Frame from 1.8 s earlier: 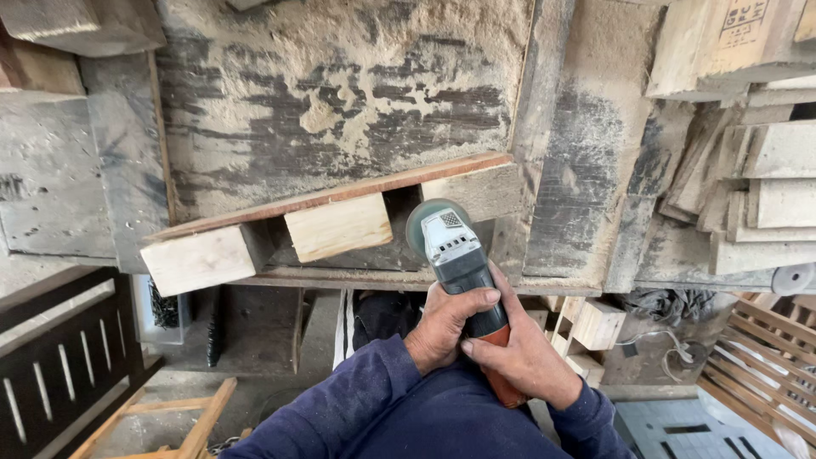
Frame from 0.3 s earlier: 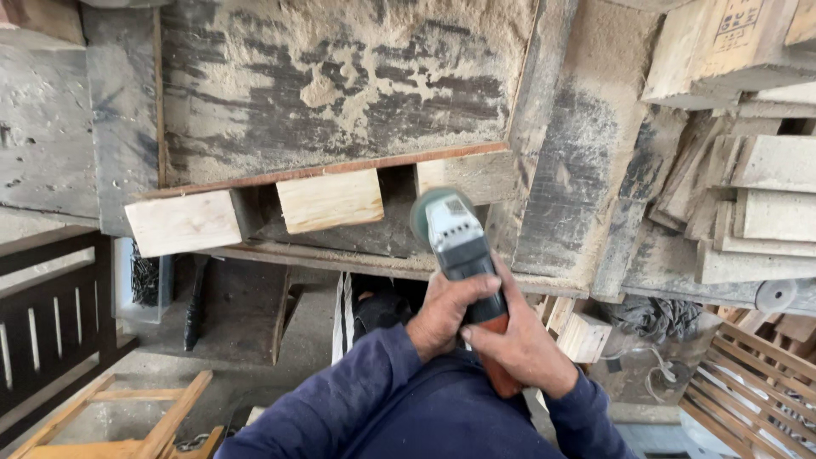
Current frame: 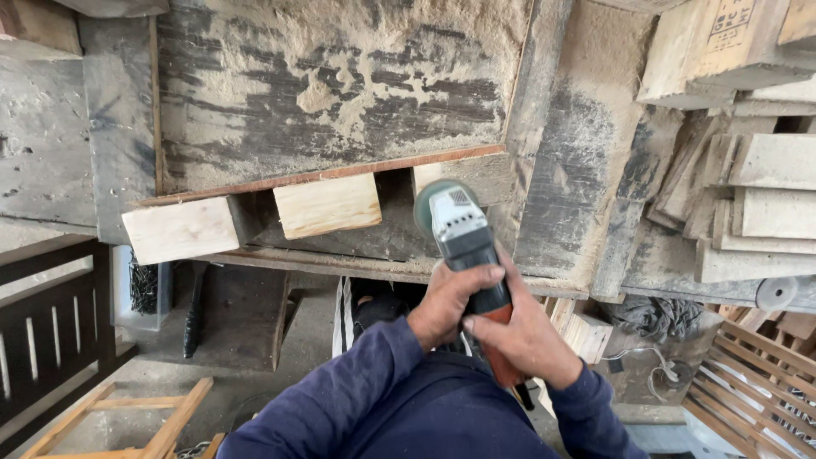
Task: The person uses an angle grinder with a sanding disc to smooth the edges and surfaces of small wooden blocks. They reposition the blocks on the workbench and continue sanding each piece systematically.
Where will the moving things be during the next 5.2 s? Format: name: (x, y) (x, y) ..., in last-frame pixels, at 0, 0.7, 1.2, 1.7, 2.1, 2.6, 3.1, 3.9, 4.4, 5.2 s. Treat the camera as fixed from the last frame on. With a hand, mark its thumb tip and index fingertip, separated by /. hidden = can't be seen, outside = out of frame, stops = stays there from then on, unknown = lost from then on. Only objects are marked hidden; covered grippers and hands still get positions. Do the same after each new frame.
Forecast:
orange and gray angle grinder: (474, 268) (485, 257) (498, 251) (489, 238) (491, 239) (524, 237) (524, 241) (488, 280) (507, 278) (554, 275)
left hand: (493, 272)/(494, 259) (507, 263)/(505, 248) (519, 258)/(517, 244) (508, 248)/(511, 238) (512, 246)/(514, 230) (545, 247)/(545, 235) (545, 253)/(543, 239) (510, 293)/(510, 274) (528, 290)/(527, 272) (577, 291)/(577, 275)
right hand: (470, 323)/(494, 245) (478, 312)/(504, 233) (486, 304)/(519, 227) (481, 299)/(512, 221) (487, 295)/(514, 216) (510, 291)/(548, 217) (508, 298)/(550, 224) (478, 334)/(512, 261) (495, 331)/(528, 260) (532, 324)/(578, 258)

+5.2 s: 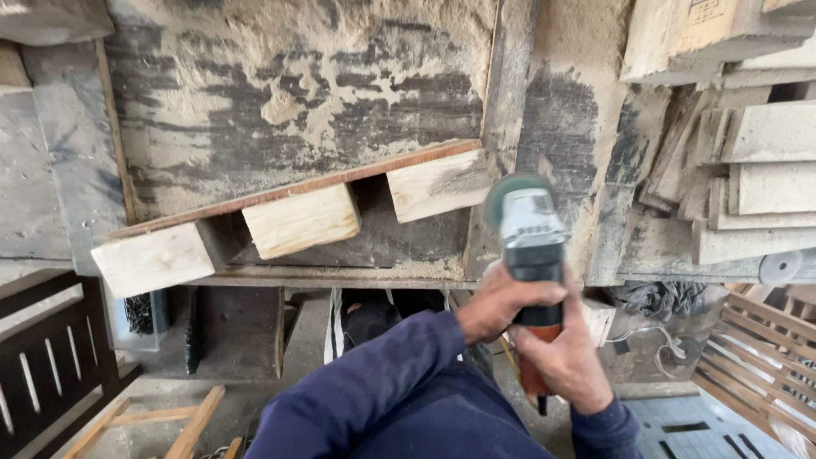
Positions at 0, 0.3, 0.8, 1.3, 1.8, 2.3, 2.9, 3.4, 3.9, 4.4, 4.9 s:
orange and gray angle grinder: (535, 274) (448, 275) (491, 263) (540, 256) (444, 254) (479, 254) (524, 254) (443, 242) (486, 235) (511, 234) (499, 227)
left hand: (559, 291)/(560, 271) (467, 286)/(469, 262) (513, 280)/(514, 256) (563, 271)/(567, 253) (463, 263)/(467, 243) (501, 266)/(502, 242) (546, 268)/(547, 248) (462, 249)/(465, 232) (507, 247)/(507, 229) (535, 249)/(535, 235) (524, 237)/(521, 228)
right hand: (516, 328)/(560, 253) (446, 337)/(470, 253) (482, 323)/(519, 243) (522, 310)/(571, 242) (444, 319)/(470, 232) (471, 312)/(508, 234) (510, 309)/(551, 236) (444, 304)/(472, 220) (476, 296)/(513, 217) (500, 293)/(540, 220) (488, 289)/(526, 217)

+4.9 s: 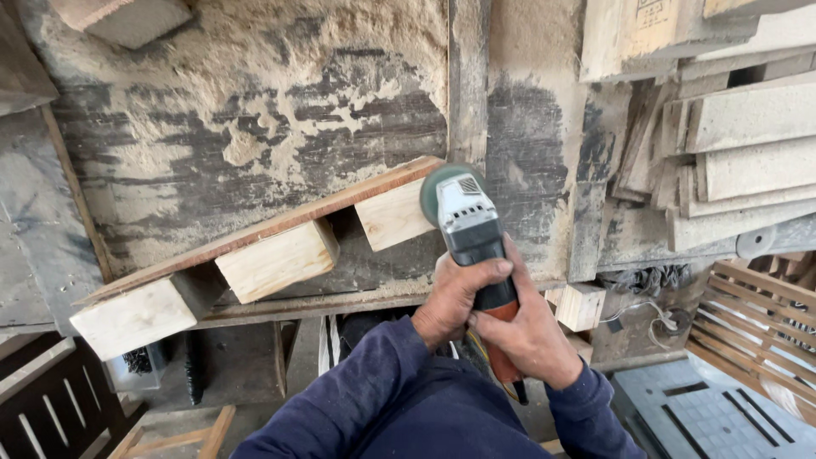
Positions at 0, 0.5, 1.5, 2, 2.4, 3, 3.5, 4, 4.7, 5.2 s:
orange and gray angle grinder: (479, 255) (479, 260) (485, 278) (464, 314) (515, 300) (476, 317) (498, 310) (437, 332) (534, 298) (480, 317)
left hand: (504, 266)/(501, 252) (505, 277)/(500, 260) (512, 291)/(505, 268) (490, 328)/(488, 304) (541, 320)/(537, 295) (500, 331)/(498, 306) (520, 328)/(520, 299) (458, 345)/(457, 317) (556, 321)/(562, 299) (508, 355)/(502, 312)
right hand: (475, 321)/(506, 241) (476, 325)/(505, 247) (481, 339)/(510, 257) (466, 371)/(487, 286) (506, 355)/(539, 278) (477, 373)/(502, 293) (489, 360)/(520, 284) (444, 391)/(459, 303) (517, 348)/(538, 302) (464, 362)/(483, 308)

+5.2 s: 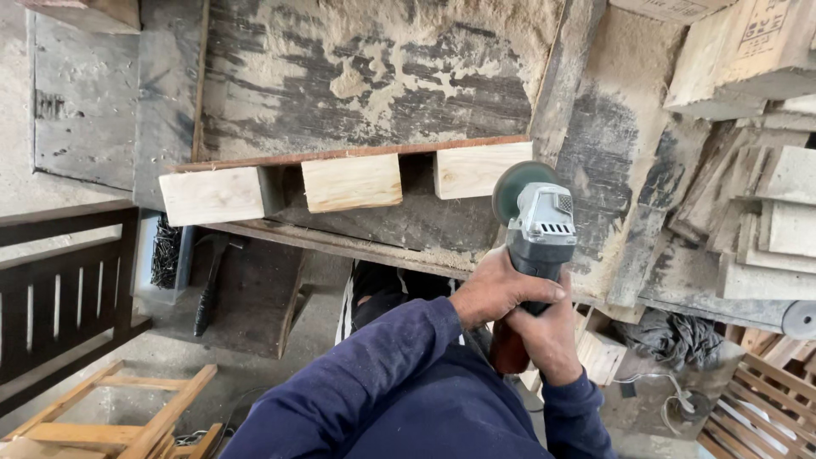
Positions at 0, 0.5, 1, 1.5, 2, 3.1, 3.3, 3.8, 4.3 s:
orange and gray angle grinder: (533, 261) (533, 255) (498, 219) (477, 219) (481, 216) (491, 213) (488, 218) (503, 222) (533, 229)
wooden slat with three blocks: (351, 180) (351, 180) (344, 157) (322, 99) (186, 102) (356, 98) (383, 77) (336, 145) (341, 154)
left hand: (557, 294)/(555, 264) (510, 305)/(498, 245) (345, 185)/(352, 118) (342, 127)/(305, 59) (194, 87)/(131, 106) (373, 134)/(342, 69) (395, 110)/(364, 45) (349, 181)/(334, 102) (346, 193)/(338, 116)
right hand: (504, 302)/(535, 258) (516, 278)/(527, 242) (478, 249)/(475, 219) (461, 248)/(461, 219) (465, 246)/(464, 211) (467, 238)/(470, 213) (461, 238)/(469, 214) (478, 240)/(486, 219) (511, 246)/(516, 224)

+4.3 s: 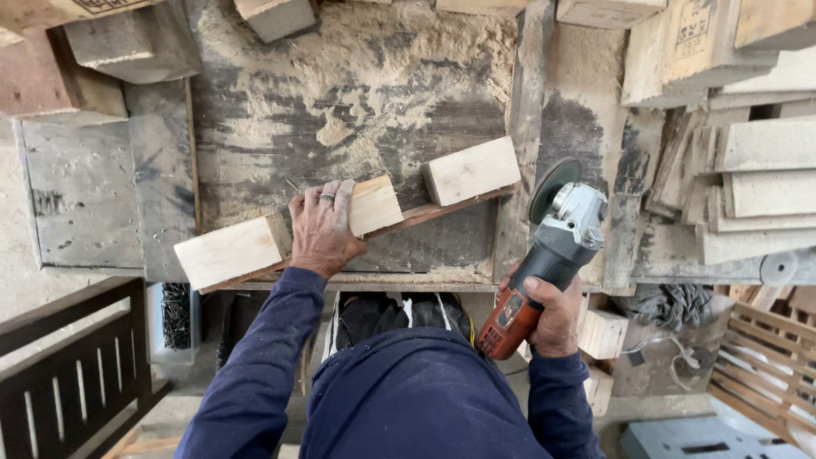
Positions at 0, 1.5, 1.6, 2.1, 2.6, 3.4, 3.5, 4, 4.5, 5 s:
orange and gray angle grinder: (546, 263) (278, 343) (278, 339) (305, 330) (350, 315) (428, 296) (437, 294) (490, 285) (529, 271) (592, 260)
left hand: (363, 249)/(347, 182) (294, 340)/(296, 317) (293, 336)/(296, 315) (321, 331)/(323, 308) (370, 318)/(369, 298) (450, 303)/(447, 285) (461, 300)/(459, 284) (516, 291)/(511, 274) (557, 282)/(550, 264) (619, 273)/(612, 261)
right hand: (531, 281)/(528, 259) (285, 374)/(278, 317) (282, 373)/(280, 314) (312, 363)/(309, 307) (353, 350)/(358, 303) (434, 329)/(435, 282) (442, 326)/(442, 280) (496, 315)/(499, 274) (529, 303)/(529, 264) (585, 284)/(590, 252)

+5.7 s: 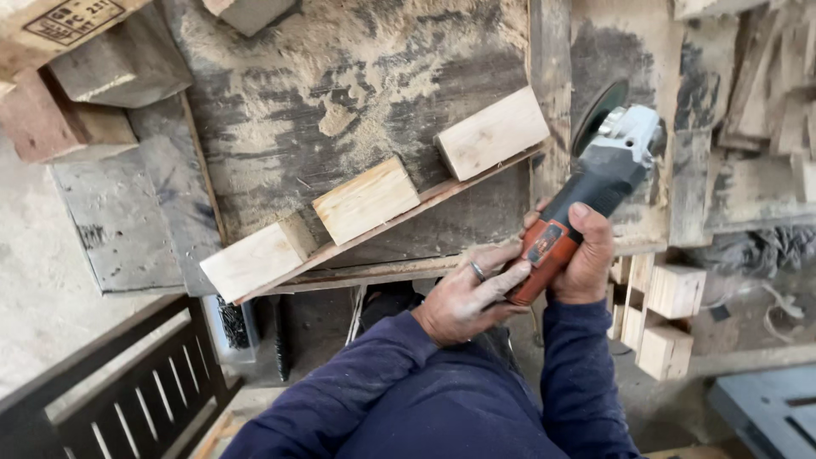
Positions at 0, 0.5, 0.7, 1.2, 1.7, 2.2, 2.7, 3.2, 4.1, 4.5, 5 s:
orange and gray angle grinder: (589, 198) (538, 216) (540, 216) (552, 240) (578, 239) (630, 300) (678, 364) (664, 375) (648, 414) (633, 412) (638, 402)
wooden slat with three blocks: (369, 205) (369, 205) (369, 205) (392, 198) (408, 218) (418, 207) (488, 183) (493, 176) stops
left hand: (518, 314)/(528, 268) (455, 311)/(463, 259) (456, 308)/(464, 261) (416, 204)/(396, 137) (434, 252)/(422, 168) (441, 239)/(428, 161) (475, 227)/(548, 165) (507, 233)/(569, 190) outside/(574, 412) (572, 455)/(567, 409) (562, 439)/(604, 434)
right hand: (582, 211)/(550, 204) (535, 225)/(504, 213) (535, 231)/(509, 215) (533, 249)/(529, 230) (550, 245)/(578, 225) (619, 302)/(613, 284) (668, 371)/(660, 347) (663, 380)/(654, 357) (654, 421)/(637, 396) (644, 418)/(627, 398) (633, 401)/(615, 384)

